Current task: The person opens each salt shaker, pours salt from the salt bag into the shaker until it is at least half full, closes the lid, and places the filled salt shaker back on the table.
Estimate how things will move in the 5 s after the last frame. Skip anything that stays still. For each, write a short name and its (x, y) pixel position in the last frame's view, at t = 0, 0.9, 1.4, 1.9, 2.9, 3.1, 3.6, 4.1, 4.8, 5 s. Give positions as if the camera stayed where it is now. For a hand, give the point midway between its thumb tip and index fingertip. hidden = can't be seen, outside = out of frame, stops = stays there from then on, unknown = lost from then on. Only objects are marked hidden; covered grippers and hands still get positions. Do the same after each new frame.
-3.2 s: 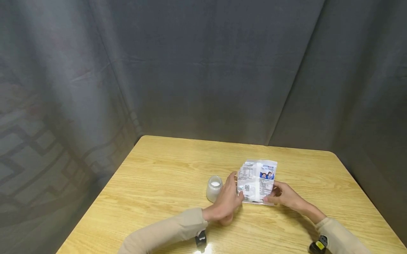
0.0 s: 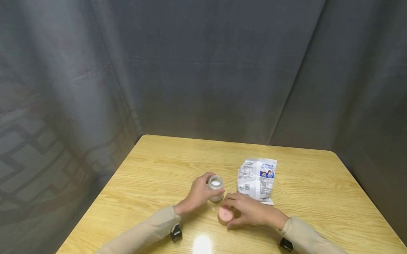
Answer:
pink salt shaker lid: (226, 215) (228, 192) (223, 180) (219, 180) stops
right hand: (226, 220) (229, 193) (226, 181) (222, 180) (220, 179) (220, 179) (220, 182) (218, 178) (217, 181) (217, 182)

